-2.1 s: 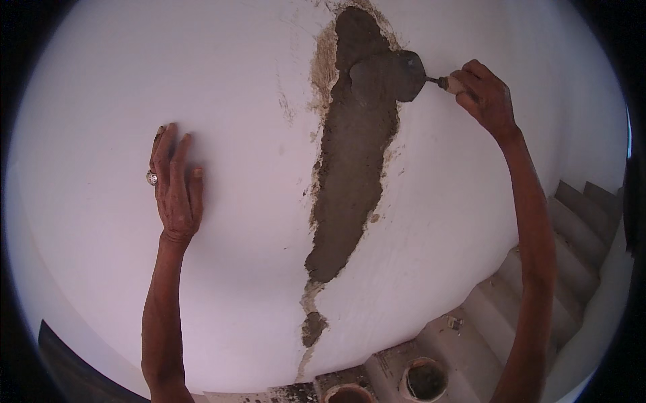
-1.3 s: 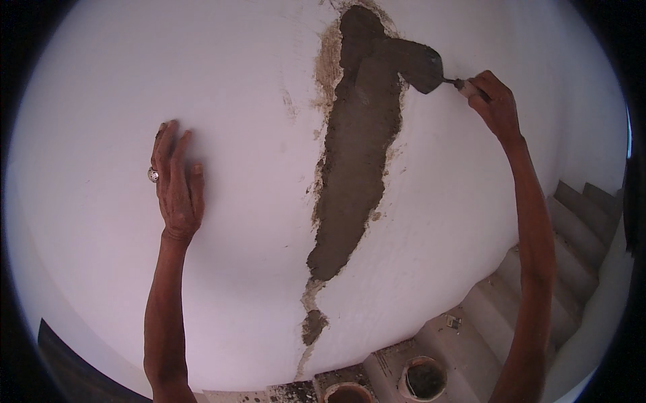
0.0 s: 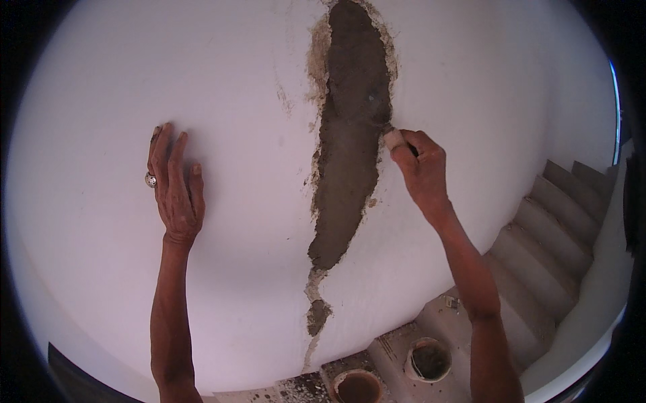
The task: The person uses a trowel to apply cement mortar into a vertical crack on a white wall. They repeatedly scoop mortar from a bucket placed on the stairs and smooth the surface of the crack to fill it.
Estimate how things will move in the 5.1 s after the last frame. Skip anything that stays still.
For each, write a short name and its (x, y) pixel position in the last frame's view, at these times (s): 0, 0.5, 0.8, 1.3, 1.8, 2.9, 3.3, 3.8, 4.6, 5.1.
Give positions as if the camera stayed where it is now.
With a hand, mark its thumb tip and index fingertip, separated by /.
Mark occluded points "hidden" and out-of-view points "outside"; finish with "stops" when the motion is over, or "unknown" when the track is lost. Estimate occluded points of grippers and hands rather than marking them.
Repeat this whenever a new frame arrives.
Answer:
metal trowel with wooden handle: (367, 103) (338, 122) (375, 81) (357, 108) (358, 124) (366, 108) (360, 157) (360, 139) (394, 311) (390, 323)
right hand: (397, 148)/(398, 141) (386, 173)/(384, 161) (408, 134)/(409, 130) (394, 162)/(393, 144) (398, 174)/(397, 152) (397, 161)/(396, 136) (403, 204)/(401, 177) (403, 188)/(404, 163) (397, 345)/(390, 337) (391, 356)/(384, 346)

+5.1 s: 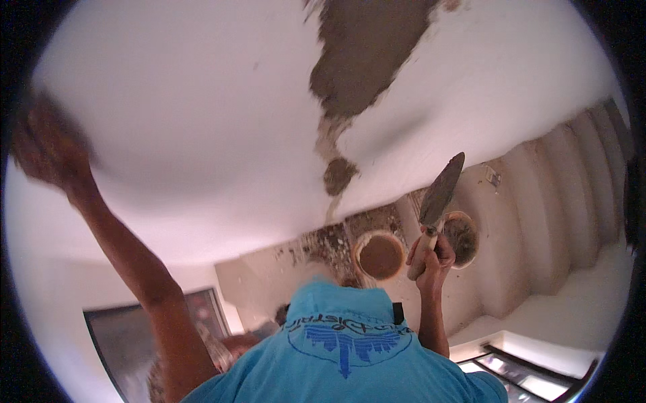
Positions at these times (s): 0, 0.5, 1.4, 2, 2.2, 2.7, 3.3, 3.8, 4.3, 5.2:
metal trowel with wooden handle: (436, 201) (446, 128) (344, 168) (328, 177) (346, 174) (333, 182) (347, 160) (335, 147) (346, 129) (494, 65)
right hand: (429, 250)/(423, 230) (417, 187)/(426, 162) (349, 214)/(373, 187) (336, 217)/(354, 189) (348, 214)/(370, 186) (339, 221)/(364, 191) (349, 212)/(375, 183) (350, 204)/(368, 171) (373, 197)/(394, 159) (514, 148)/(511, 103)

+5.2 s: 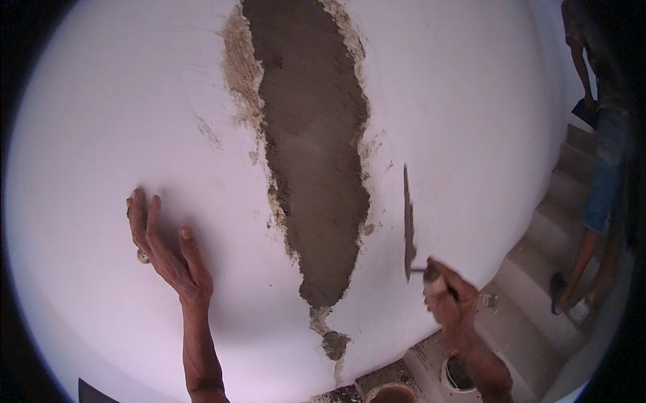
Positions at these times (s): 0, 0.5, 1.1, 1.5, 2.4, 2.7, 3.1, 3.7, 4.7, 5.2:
metal trowel with wooden handle: (410, 242) (364, 75) (362, 173) (365, 107) (362, 99) (378, 57) (353, 92) (352, 77) (370, 62) (349, 201)
right hand: (436, 291)/(430, 260) (436, 137)/(424, 92) (422, 224)/(409, 188) (438, 169)/(425, 122) (440, 130)/(413, 94) (458, 94)/(429, 57) (428, 136)/(405, 93) (432, 123)/(409, 78) (442, 122)/(428, 78) (420, 238)/(399, 206)

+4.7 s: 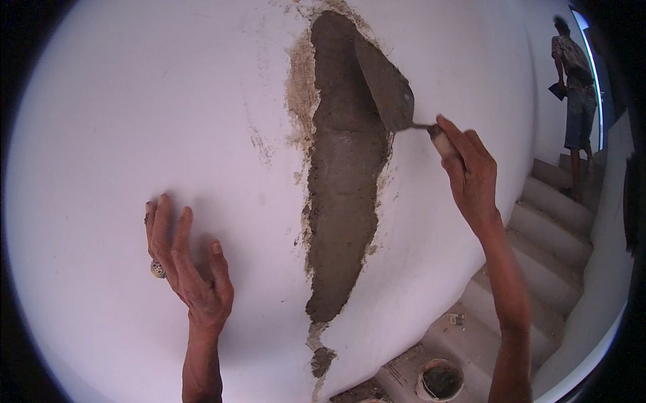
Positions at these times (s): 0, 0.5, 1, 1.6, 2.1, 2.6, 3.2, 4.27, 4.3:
metal trowel with wooden handle: (394, 101) (357, 222) (358, 209) (385, 206) (376, 224) (409, 161) (404, 187) (354, 249) (358, 241)
left hand: (206, 240)/(188, 208) (205, 239)/(183, 207) (200, 240)/(181, 208) (197, 239)/(178, 208) (228, 247)/(173, 213) (195, 244)/(179, 211) stops
right hand: (445, 159)/(441, 123) (417, 255)/(405, 227) (411, 246)/(403, 223) (424, 259)/(426, 224) (414, 273)/(416, 240) (448, 224)/(438, 188) (442, 236)/(440, 202) (398, 293)/(396, 263) (401, 288)/(400, 256)

